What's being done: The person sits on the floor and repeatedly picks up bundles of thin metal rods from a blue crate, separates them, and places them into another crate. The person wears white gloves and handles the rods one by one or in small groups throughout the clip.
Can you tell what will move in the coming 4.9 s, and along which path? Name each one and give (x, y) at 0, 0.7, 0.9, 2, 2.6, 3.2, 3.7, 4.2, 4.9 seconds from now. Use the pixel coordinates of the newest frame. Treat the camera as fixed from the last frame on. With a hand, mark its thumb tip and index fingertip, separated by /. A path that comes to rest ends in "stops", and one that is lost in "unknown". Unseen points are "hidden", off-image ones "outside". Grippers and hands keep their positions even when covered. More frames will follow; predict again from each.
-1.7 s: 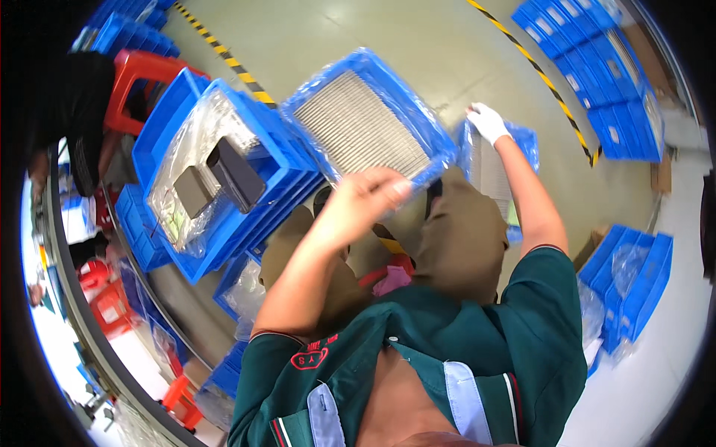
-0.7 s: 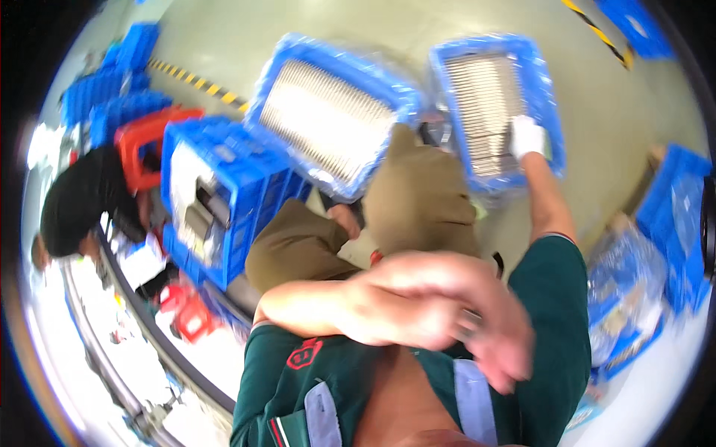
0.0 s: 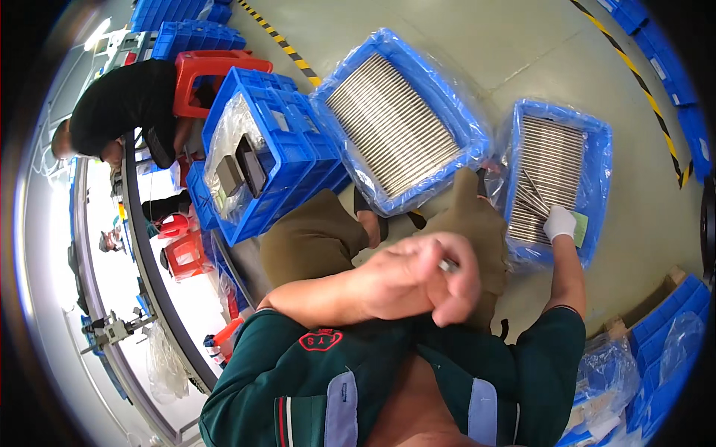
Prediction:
bundle of thin metal rods: (534, 201) (555, 216) (550, 217) (564, 190) (330, 57) (276, 96) (283, 87) (301, 70) (348, 32)
small metal ring gauge: (449, 266) (290, 220) (289, 220) (277, 193) (272, 106) hidden hidden hidden hidden
left hand: (428, 235)/(451, 292) (275, 211)/(299, 230) (275, 211)/(299, 231) (261, 187)/(287, 201) (261, 105)/(280, 109) (245, 115)/(262, 111) (275, 114)/(297, 117) (291, 118)/(309, 127) (334, 157)/(347, 177)
right hand: (555, 218)/(553, 218) (575, 225)/(575, 223) (570, 224)/(571, 221) (567, 205)/(573, 209) (356, 103)/(375, 117) (307, 122)/(322, 120) (313, 108)/(326, 102) (326, 79)/(337, 82) (358, 39)/(365, 50)

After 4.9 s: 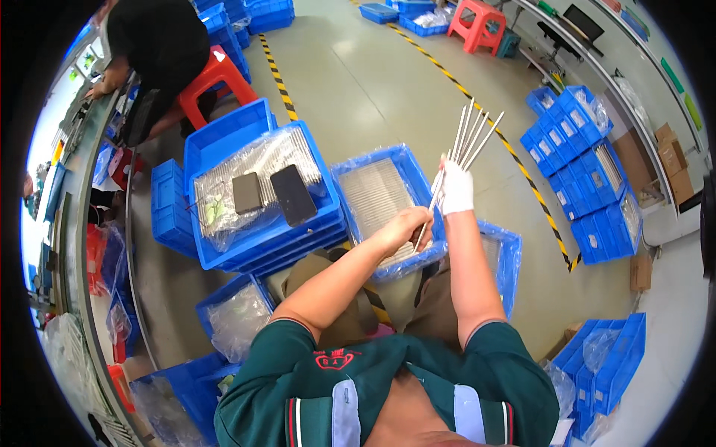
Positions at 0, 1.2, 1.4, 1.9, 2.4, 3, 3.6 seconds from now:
bundle of thin metal rods: (460, 154) (385, 175) (391, 173) (398, 166) (401, 171) (421, 172) (427, 175)
left hand: (430, 214)/(428, 228) (345, 147)/(361, 153) (358, 151)/(371, 157) (388, 165)/(391, 178) (397, 177)/(404, 187) (409, 188)/(410, 206) (405, 186)/(414, 203)
right hand: (443, 155)/(443, 163) (405, 196)/(406, 199) (407, 195)/(409, 197) (408, 186)/(416, 186) (403, 187)/(399, 191) (416, 167)/(413, 173) (424, 166)/(424, 174)

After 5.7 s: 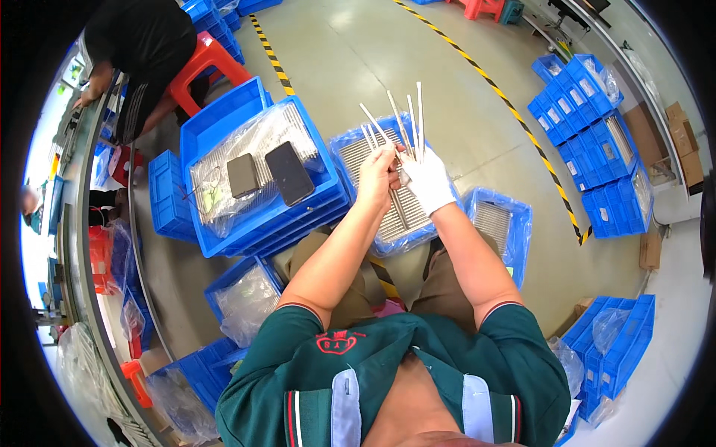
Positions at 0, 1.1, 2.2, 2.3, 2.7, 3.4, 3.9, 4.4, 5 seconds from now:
bundle of thin metal rods: (397, 145) (453, 161) (386, 150) (383, 149) (392, 154) (399, 155) (431, 186) (405, 178) (374, 165)
left hand: (390, 145)/(401, 152) (436, 194)/(433, 208) (354, 125)/(368, 131) (352, 122)/(367, 128) (384, 133)/(394, 140) (401, 150)/(406, 160) (435, 194)/(435, 204) (405, 156)/(415, 173) (361, 129)/(373, 137)
right hand: (402, 154)/(400, 153) (469, 113)/(468, 122) (418, 157)/(416, 161) (415, 164)/(414, 167) (409, 159)/(408, 160) (411, 154)/(415, 158) (449, 117)/(449, 126) (407, 144)/(409, 156) (417, 153)/(414, 156)

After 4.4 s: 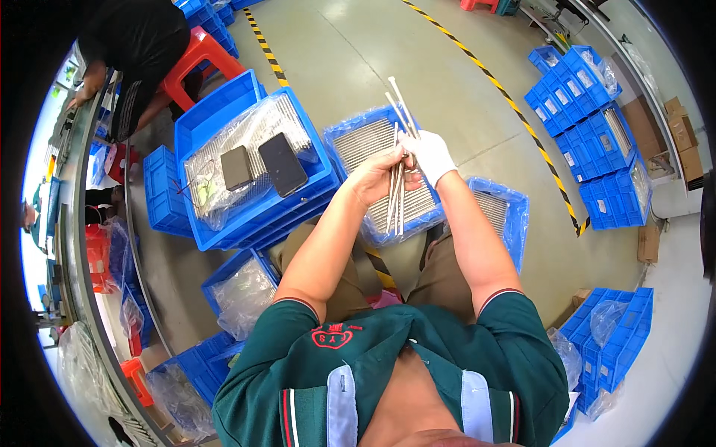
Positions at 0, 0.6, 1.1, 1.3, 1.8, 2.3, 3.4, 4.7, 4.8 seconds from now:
bundle of thin metal rods: (398, 168) (367, 155) (382, 158) (389, 158) (384, 163) (384, 162) (398, 179) (361, 153) (352, 148)
left hand: (398, 146)/(408, 162) (353, 119)/(365, 127) (380, 128)/(392, 134) (394, 136)/(403, 142) (389, 138)/(395, 147) (382, 133)/(391, 143) (411, 157)/(413, 169) (345, 118)/(360, 126) (332, 114)/(348, 119)
right hand: (399, 133)/(402, 146) (410, 142)/(407, 146) (400, 150)/(398, 144) (403, 150)/(404, 139) (399, 149)/(400, 140) (395, 147)/(389, 143) (405, 130)/(405, 141) (409, 143)/(400, 134) (405, 149)/(395, 139)

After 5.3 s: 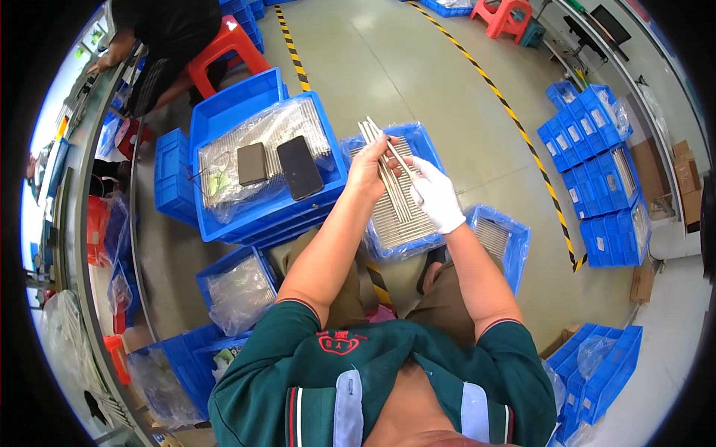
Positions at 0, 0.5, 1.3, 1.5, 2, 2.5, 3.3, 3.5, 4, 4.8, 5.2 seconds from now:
bundle of thin metal rods: (387, 170) (393, 180) (411, 216) (408, 206) (406, 195) (397, 172) (433, 178) (426, 197) (418, 225) (401, 229) (398, 227)
left hand: (379, 134)/(394, 141) (394, 147)/(404, 154) (432, 196)/(432, 208) (419, 179)/(424, 190) (406, 164)/(414, 176) (395, 146)/(407, 156) (436, 216)/(433, 219) (445, 262)/(439, 259) (401, 174)/(403, 182) (411, 178)/(412, 187) (410, 177)/(411, 186)
right hand: (414, 176)/(407, 163) (412, 171)/(413, 171) (454, 129)/(450, 142) (457, 139)/(451, 152) (417, 167)/(413, 176) (413, 172)/(401, 176) (446, 194)/(451, 191) (445, 202)/(449, 201) (442, 220)/(442, 217) (413, 232)/(412, 224) (404, 219)/(404, 221)

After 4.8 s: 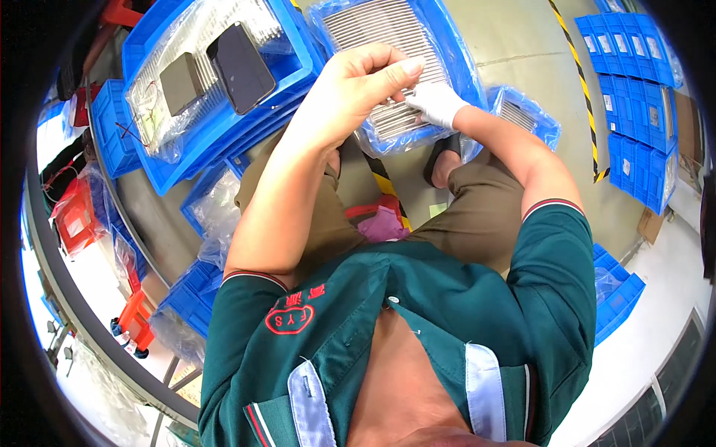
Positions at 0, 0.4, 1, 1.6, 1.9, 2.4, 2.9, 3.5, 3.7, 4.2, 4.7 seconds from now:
bundle of thin metal rods: hidden hidden hidden hidden hidden hidden hidden (503, 146) (502, 140) (481, 151) (488, 154)
left hand: (418, 66)/(419, 78) (416, 64)/(418, 77) (415, 67)/(417, 78) (413, 66)/(416, 81) (415, 67)/(418, 80) (416, 66)/(417, 80) (419, 79)/(419, 92) (420, 92)/(416, 104) (422, 90)/(417, 101) (426, 91)/(422, 102) (430, 83)/(426, 93)
right hand: (418, 115)/(417, 106) (406, 99)/(406, 101) (402, 99)/(402, 102) (440, 74)/(440, 85) (439, 72)/(430, 83) (440, 67)/(433, 80) (535, 161)/(537, 160) (509, 159)/(511, 153) (508, 152)/(508, 146) (484, 173)/(483, 171) (483, 157)/(476, 168)

